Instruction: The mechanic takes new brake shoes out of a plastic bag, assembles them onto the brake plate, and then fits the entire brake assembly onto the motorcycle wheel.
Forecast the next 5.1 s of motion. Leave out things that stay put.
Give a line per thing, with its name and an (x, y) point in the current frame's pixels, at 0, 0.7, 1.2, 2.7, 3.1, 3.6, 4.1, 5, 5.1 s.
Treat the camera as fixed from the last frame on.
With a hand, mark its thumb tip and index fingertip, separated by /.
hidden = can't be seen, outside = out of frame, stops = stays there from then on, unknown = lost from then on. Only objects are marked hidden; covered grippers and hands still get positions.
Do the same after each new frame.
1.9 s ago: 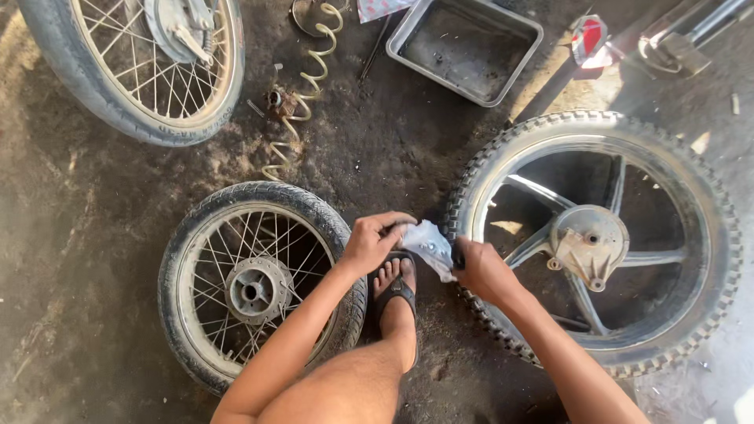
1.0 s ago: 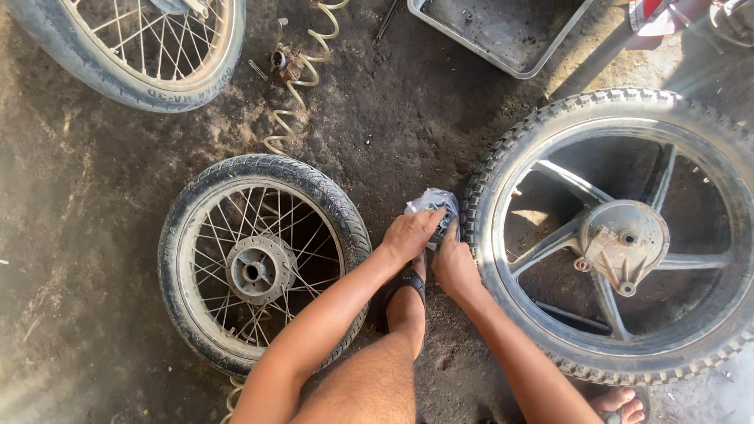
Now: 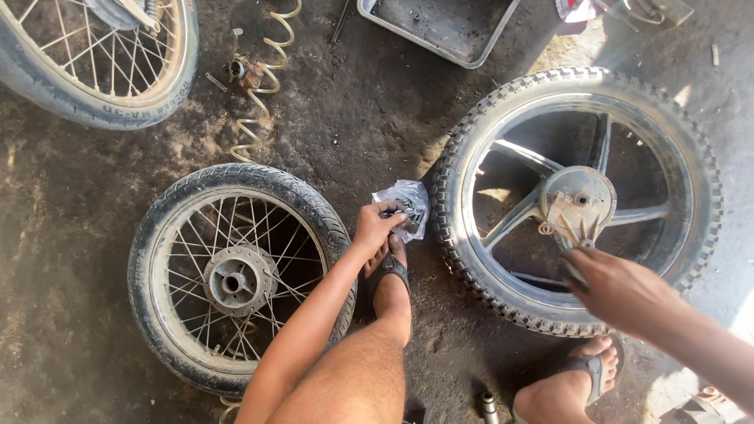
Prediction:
round metal drum brake plate with lever: (578, 204) (578, 204) (578, 204) (628, 188) (659, 241) stops
small metal washer: hidden hidden hidden (401, 210) (405, 207) (510, 230) (568, 217) (576, 201) (577, 200)
left hand: (405, 214)/(405, 211) (402, 212)/(405, 202) (399, 204)/(403, 202) (411, 213)/(409, 210) (414, 205)/(412, 200) (521, 225)/(517, 215) (579, 216)/(579, 210) (594, 198)/(605, 188) (582, 195)/(591, 197)
right hand: (563, 282)/(562, 250) (606, 235)/(609, 212) (604, 232)/(614, 204) (626, 203)/(644, 193) (635, 291)/(624, 268) (547, 230)/(540, 223) (587, 232)/(594, 230) (622, 245)/(618, 242) (622, 245)/(622, 245)

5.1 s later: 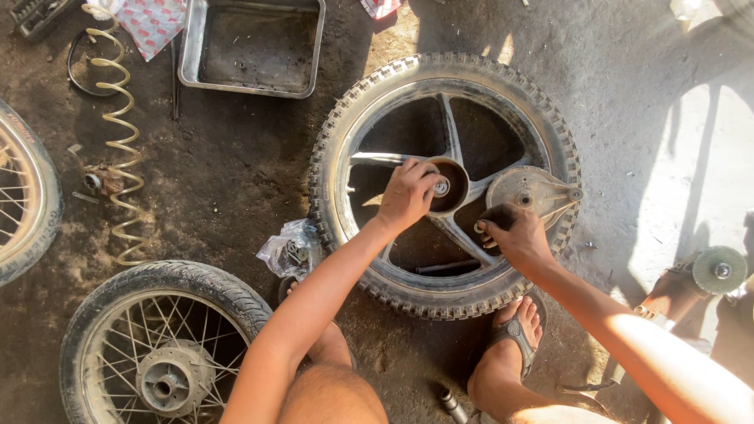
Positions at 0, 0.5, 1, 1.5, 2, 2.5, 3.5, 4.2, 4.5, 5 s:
round metal drum brake plate with lever: (524, 199) (524, 199) (524, 199) (524, 199) (524, 199) (524, 199) (524, 199) (524, 199) (523, 200) (504, 193)
small metal washer: hidden hidden hidden hidden (294, 247) (336, 230) (439, 187) stops
left hand: (434, 184)/(442, 183) (433, 193)/(436, 192) (430, 206)/(426, 197) (328, 272)/(335, 269) (292, 252)/(285, 245) (336, 228)/(333, 226) (437, 191)/(438, 189) (434, 193)/(437, 189) (502, 255)/(494, 238) (481, 250)/(485, 244)
right hand: (479, 221)/(482, 219) (482, 222)/(484, 220) (457, 226)/(463, 220) (392, 293)/(394, 286) (428, 267)/(428, 255) (488, 225)/(487, 217) (517, 218)/(516, 211) (535, 209)/(534, 194) (558, 204)/(570, 184) (554, 203)/(554, 197)

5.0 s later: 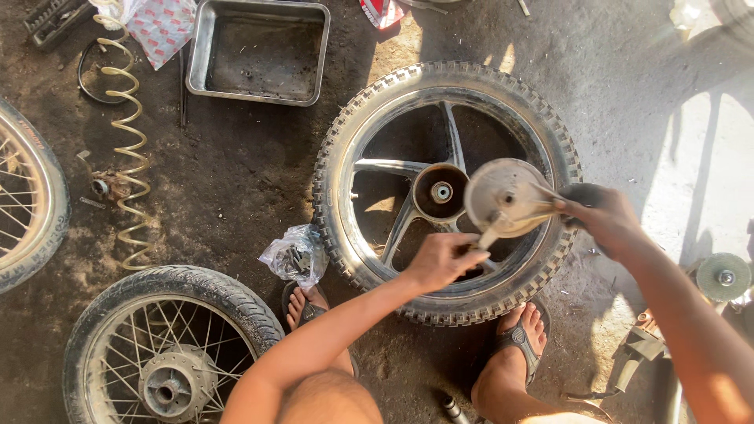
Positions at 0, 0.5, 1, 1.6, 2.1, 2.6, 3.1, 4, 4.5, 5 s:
round metal drum brake plate with lever: (508, 198) (442, 191) (439, 191) (439, 190) (445, 191) (447, 172) (492, 153) stops
left hand: (486, 254)/(490, 249) (418, 236)/(416, 226) (411, 228)/(408, 222) (431, 245)/(427, 239) (288, 259)/(291, 261) (304, 258)/(293, 246) (303, 257)/(293, 246) (304, 254)/(292, 244) (290, 257)/(287, 250) (274, 257)/(270, 256)
right hand: (558, 208)/(558, 202) (483, 196)/(488, 194) (440, 188)/(461, 164) (437, 185)/(457, 145) (434, 252)/(429, 235) (474, 181)/(468, 164) (543, 141)/(537, 141) (559, 164)/(569, 160) (578, 170)/(583, 164) (544, 169)/(547, 156)

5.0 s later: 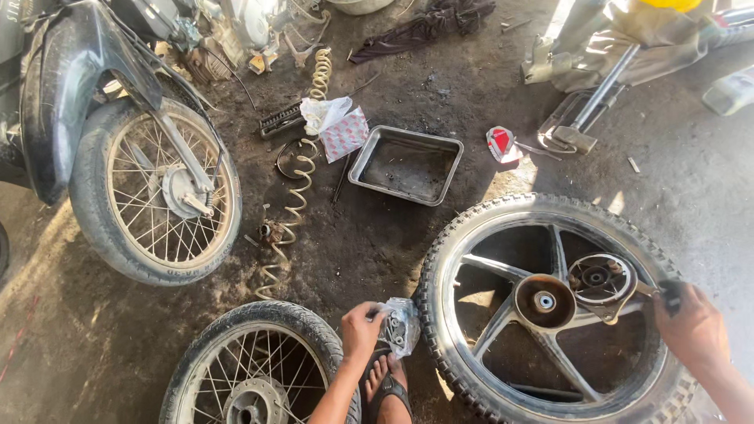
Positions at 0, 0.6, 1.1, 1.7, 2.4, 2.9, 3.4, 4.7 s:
round metal drum brake plate with lever: (602, 280) (602, 280) (602, 280) (602, 280) (602, 282) (602, 281) (579, 264) (543, 300)
small metal washer: (384, 310) (517, 328) (546, 298) stops
left hand: (385, 312)/(382, 310) (518, 332)/(507, 321) (503, 323)/(504, 320) (489, 322)/(495, 321) (487, 326)/(493, 321) stops
right hand: (658, 299)/(660, 288) (515, 331)/(516, 330) (552, 301)/(553, 297) (552, 295)/(555, 295) (645, 301)/(659, 309) (644, 285)/(634, 295) (596, 300)/(612, 304) (547, 298)/(568, 279)

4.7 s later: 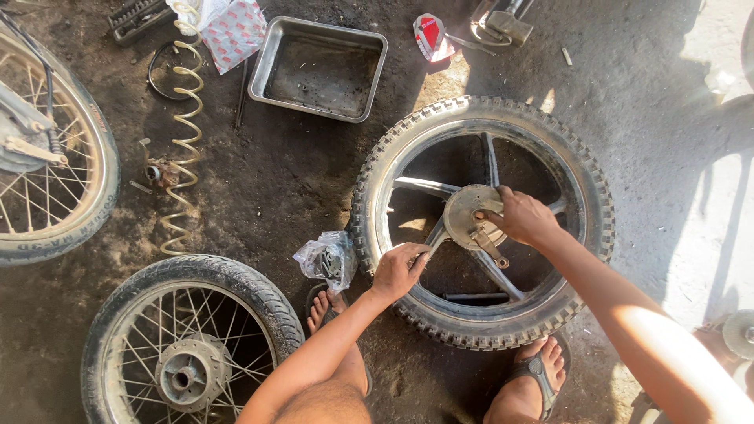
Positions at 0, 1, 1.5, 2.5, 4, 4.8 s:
round metal drum brake plate with lever: (477, 217) (480, 214) (478, 215) (569, 213) stops
small metal washer: hidden hidden hidden hidden (424, 279) (481, 214)
left hand: (426, 255)/(430, 252) (419, 248)/(420, 239) (338, 267)/(330, 254) (334, 272)/(335, 262) (418, 274)/(415, 267) (412, 278)/(410, 274)
right hand: (482, 216)/(502, 193) (493, 216)/(514, 191) (457, 243)/(478, 259) (559, 255)/(578, 248) (423, 277)/(421, 272) (487, 214)/(490, 207)

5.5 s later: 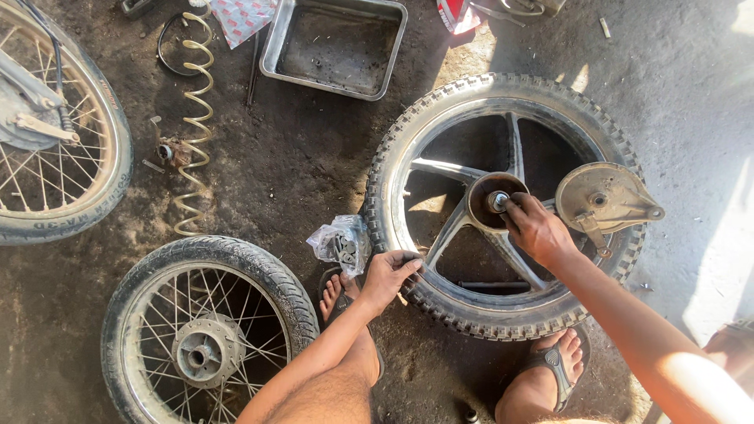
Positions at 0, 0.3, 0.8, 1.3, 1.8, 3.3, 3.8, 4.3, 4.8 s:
round metal drum brake plate with lever: (598, 199) (598, 199) (598, 199) (598, 199) (598, 199) (505, 201) (503, 202) stops
right hand: (505, 217)/(506, 206) (509, 219)/(504, 211) (504, 214)/(502, 207) (500, 211)/(501, 206) (500, 209)/(501, 200) (509, 231)/(522, 222) (501, 240)/(512, 226) (501, 202)/(528, 181) (501, 200)/(521, 172)

